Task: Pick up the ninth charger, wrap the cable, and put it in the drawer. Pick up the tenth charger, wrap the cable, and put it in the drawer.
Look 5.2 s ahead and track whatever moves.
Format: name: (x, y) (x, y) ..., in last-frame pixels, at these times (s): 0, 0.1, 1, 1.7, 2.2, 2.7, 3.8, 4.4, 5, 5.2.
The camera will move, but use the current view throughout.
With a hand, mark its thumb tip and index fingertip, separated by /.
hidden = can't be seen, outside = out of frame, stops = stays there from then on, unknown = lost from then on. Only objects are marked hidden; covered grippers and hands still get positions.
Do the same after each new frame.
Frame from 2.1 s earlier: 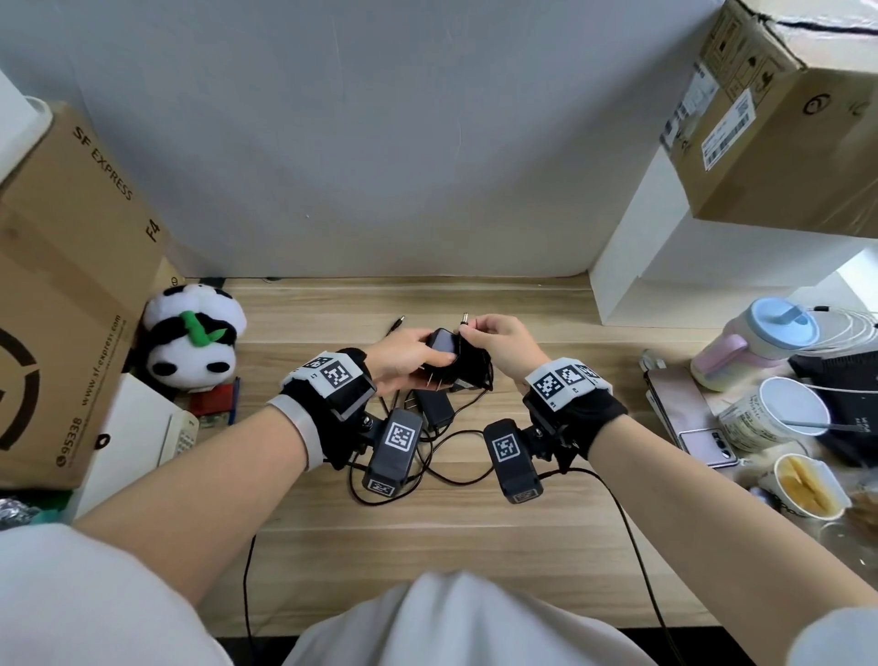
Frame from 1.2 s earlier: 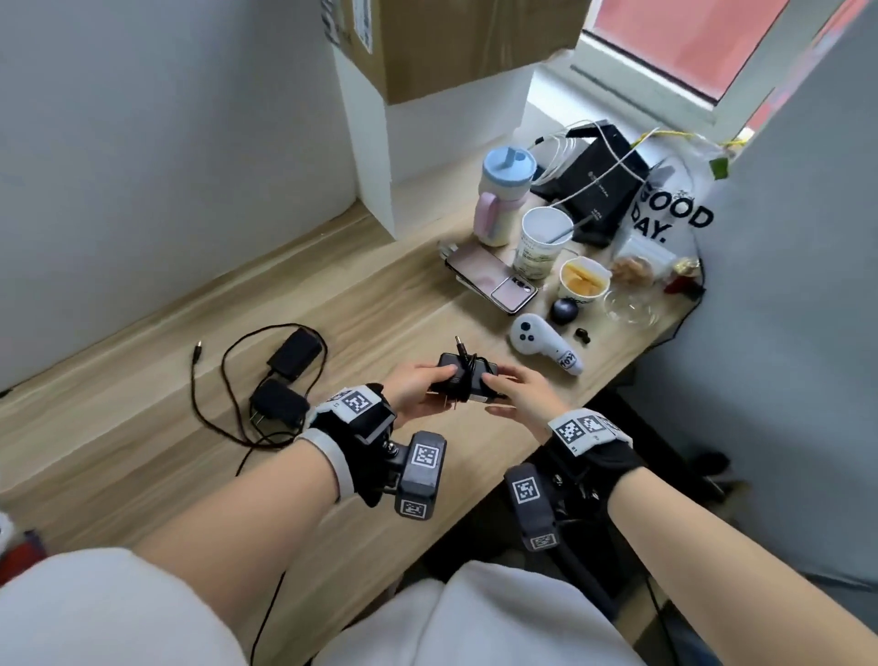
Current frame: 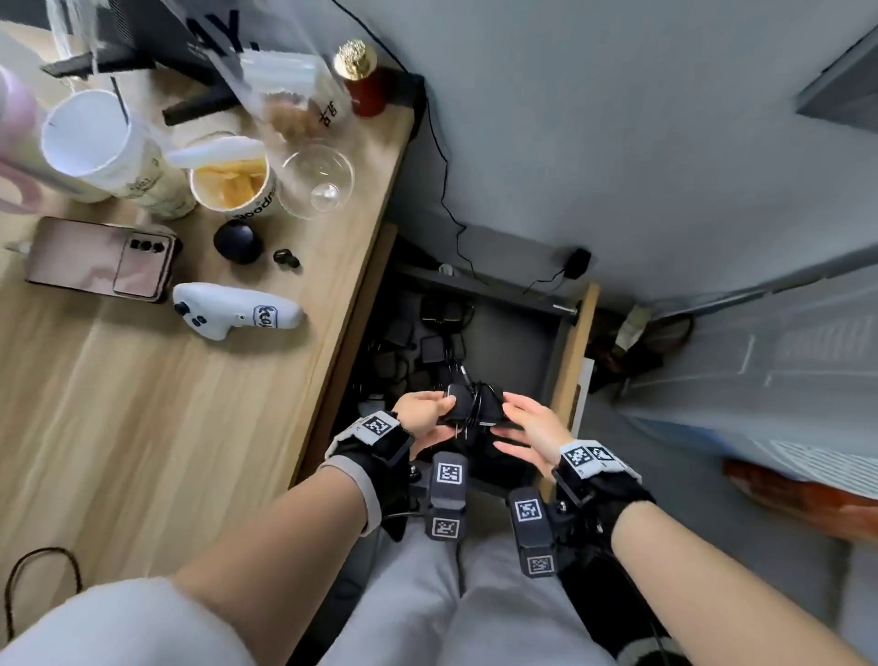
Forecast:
black charger with cable: (475, 404) (480, 402) (484, 398) (471, 440) hidden hidden hidden hidden hidden hidden
left hand: (453, 401)/(455, 402) (460, 402)/(461, 402) (469, 383)/(473, 385) (431, 374)/(445, 376) outside/(32, 533) outside outside outside outside outside
right hand: (504, 408)/(497, 397) (509, 406)/(500, 392) (508, 392)/(512, 388) (458, 371)/(441, 370) (83, 502)/(102, 500) outside outside outside outside outside

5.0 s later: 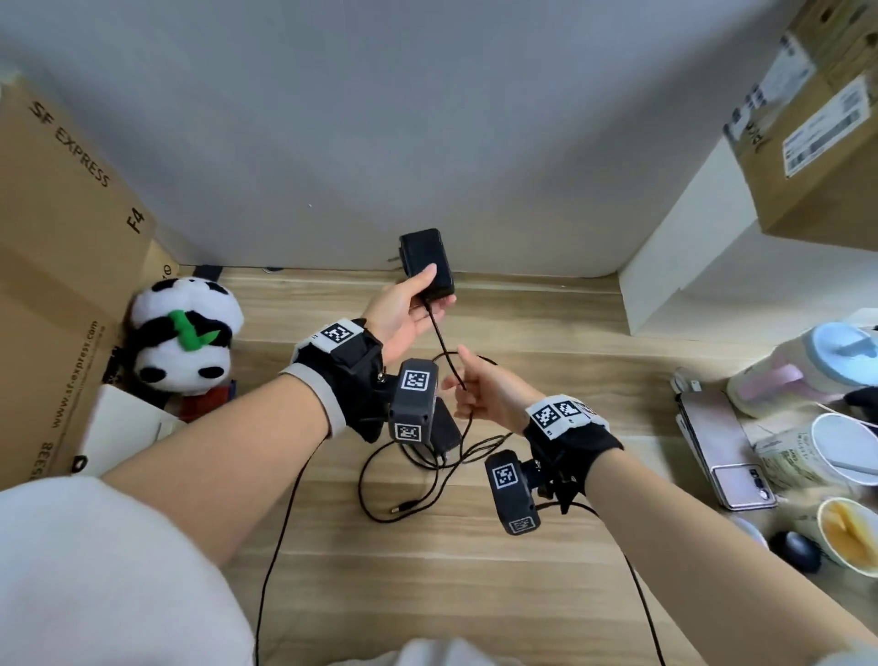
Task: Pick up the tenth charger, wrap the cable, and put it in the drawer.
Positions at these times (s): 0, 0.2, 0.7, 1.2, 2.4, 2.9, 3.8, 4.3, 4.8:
black charger with cable: (427, 264) (401, 258) (406, 283) (466, 311) (492, 344) (453, 319) (451, 325) (476, 375) (444, 318)
left hand: (436, 272)/(443, 277) (417, 267)/(418, 267) (419, 314)/(418, 300) (449, 304)/(468, 314) (474, 341)/(481, 324) (440, 322)/(432, 325) (435, 321)/(432, 323) (460, 351)/(470, 358) (423, 315)/(428, 327)
right hand: (457, 344)/(448, 386) (507, 330)/(521, 357) (516, 344)/(506, 349) (448, 339)/(437, 347) (524, 327)/(535, 349) (481, 341)/(484, 369) (478, 347)/(480, 374) (506, 323)/(522, 350) (482, 365)/(485, 392)

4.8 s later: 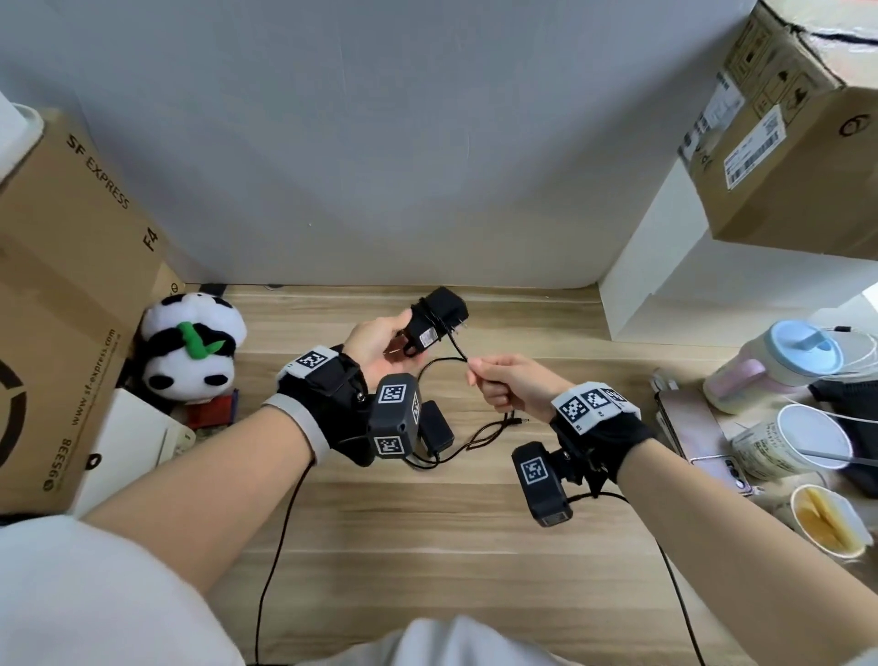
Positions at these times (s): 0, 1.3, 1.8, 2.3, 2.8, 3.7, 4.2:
black charger with cable: (434, 319) (455, 377) (433, 330) (440, 322) (458, 376) (432, 377) (451, 337)
left hand: (415, 316)/(420, 327) (458, 357)/(461, 369) (431, 314)/(425, 327) (438, 304)/(452, 322) (471, 350)/(462, 357) (451, 355)/(458, 361) (436, 334)/(427, 338)
right hand: (469, 361)/(472, 384) (478, 319)/(487, 345) (470, 328)/(459, 348) (465, 350)/(485, 379) (482, 296)/(485, 321) (444, 369)/(442, 381) (498, 309)/(490, 326)

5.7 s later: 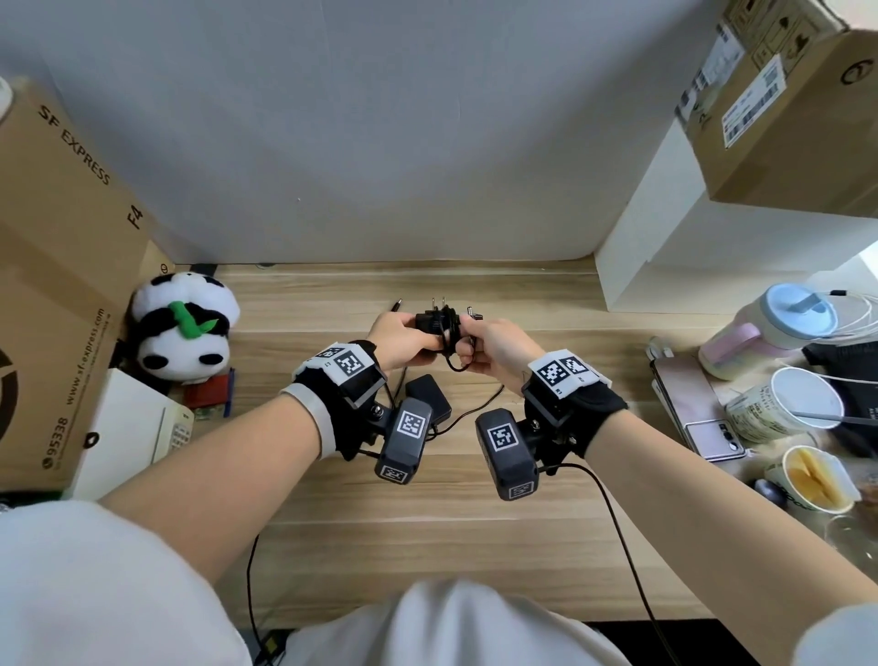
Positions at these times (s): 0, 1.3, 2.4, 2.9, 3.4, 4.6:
black charger with cable: (440, 328) (447, 339) (444, 341) (454, 345) (459, 342) (474, 350)
left hand: (445, 341)/(438, 328) (444, 343)/(457, 338) (454, 347)/(463, 340) (458, 352)/(461, 347) (459, 347)/(457, 344) (465, 353)/(471, 347)
right hand: (460, 315)/(451, 333) (465, 327)/(459, 323) (452, 336)/(450, 314) (466, 306)/(471, 305) (484, 301)/(486, 296) (494, 293)/(498, 294)

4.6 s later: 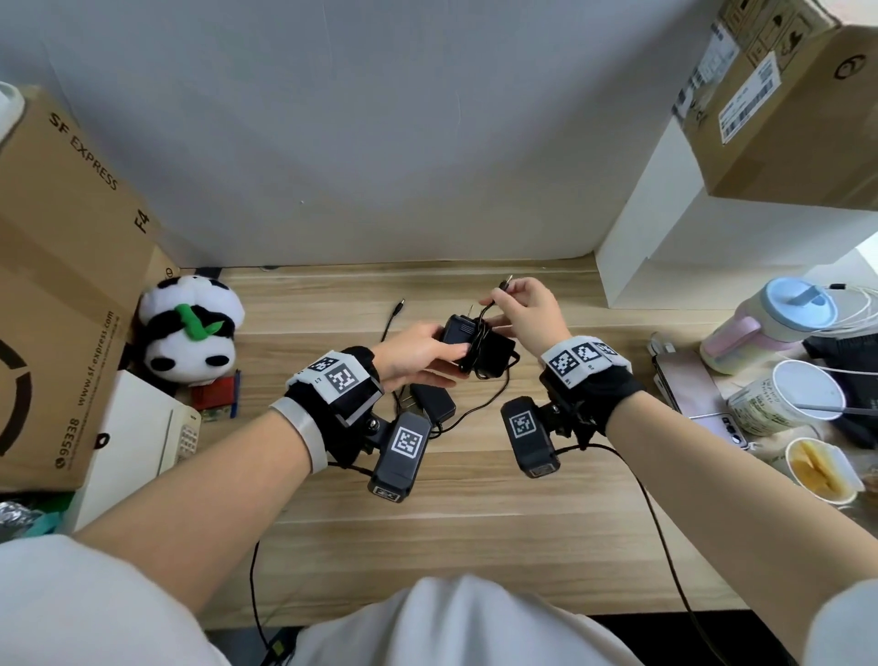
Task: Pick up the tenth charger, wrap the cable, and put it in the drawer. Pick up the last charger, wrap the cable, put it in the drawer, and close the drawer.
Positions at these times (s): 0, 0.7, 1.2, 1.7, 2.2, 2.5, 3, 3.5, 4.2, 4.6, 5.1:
black charger with cable: (477, 346) (580, 423) (775, 604) outside outside outside outside outside hidden hidden hidden
left hand: (469, 349)/(475, 343) (570, 420)/(580, 417) (765, 599)/(766, 571) outside outside outside outside outside (786, 578)/(778, 590) (523, 450)/(526, 463) (411, 411)/(412, 416)
right hand: (496, 290)/(500, 290) (599, 387)/(572, 405) (819, 605)/(781, 588) outside outside outside outside outside (816, 591)/(777, 565) (599, 458)/(586, 462) (475, 404)/(464, 404)

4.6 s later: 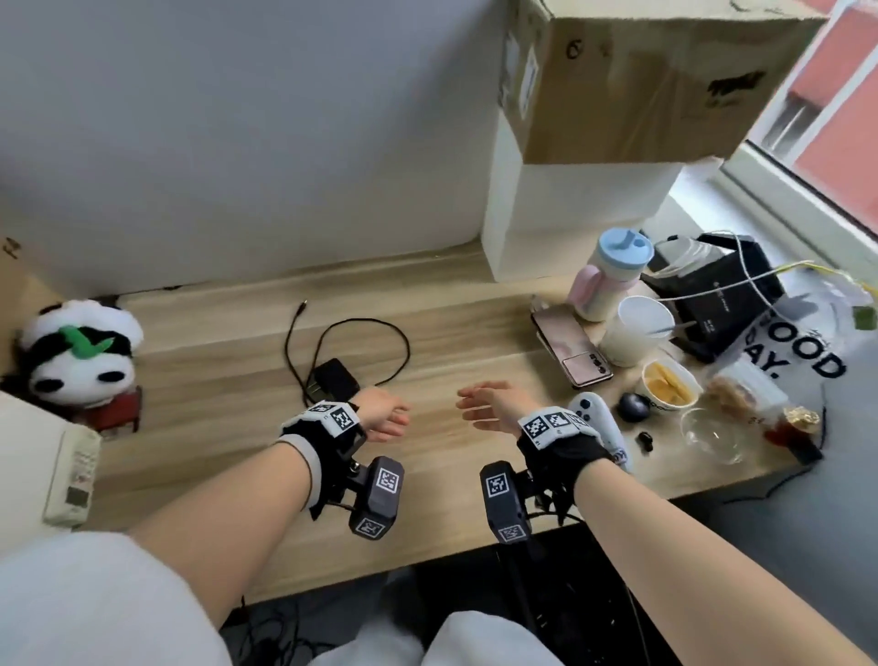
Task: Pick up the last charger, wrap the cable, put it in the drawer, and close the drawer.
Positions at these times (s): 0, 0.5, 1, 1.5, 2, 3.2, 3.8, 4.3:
black charger with cable: (336, 380) (336, 380) (341, 386) (341, 335) (344, 222) (363, 260) (347, 244) (250, 282)
left hand: (411, 402)/(414, 413) (312, 390)/(318, 397) (327, 393)/(334, 397) (343, 341)/(349, 340) (346, 229)/(339, 225) (359, 246)/(377, 268) (340, 232)/(353, 249) (260, 268)/(262, 284)
right hand: (474, 395)/(459, 399) (370, 373)/(364, 377) (352, 382)/(354, 388) (341, 327)/(342, 338) (345, 284)/(349, 266) (386, 289)/(383, 311) (412, 302)/(414, 312) (486, 252)/(477, 250)

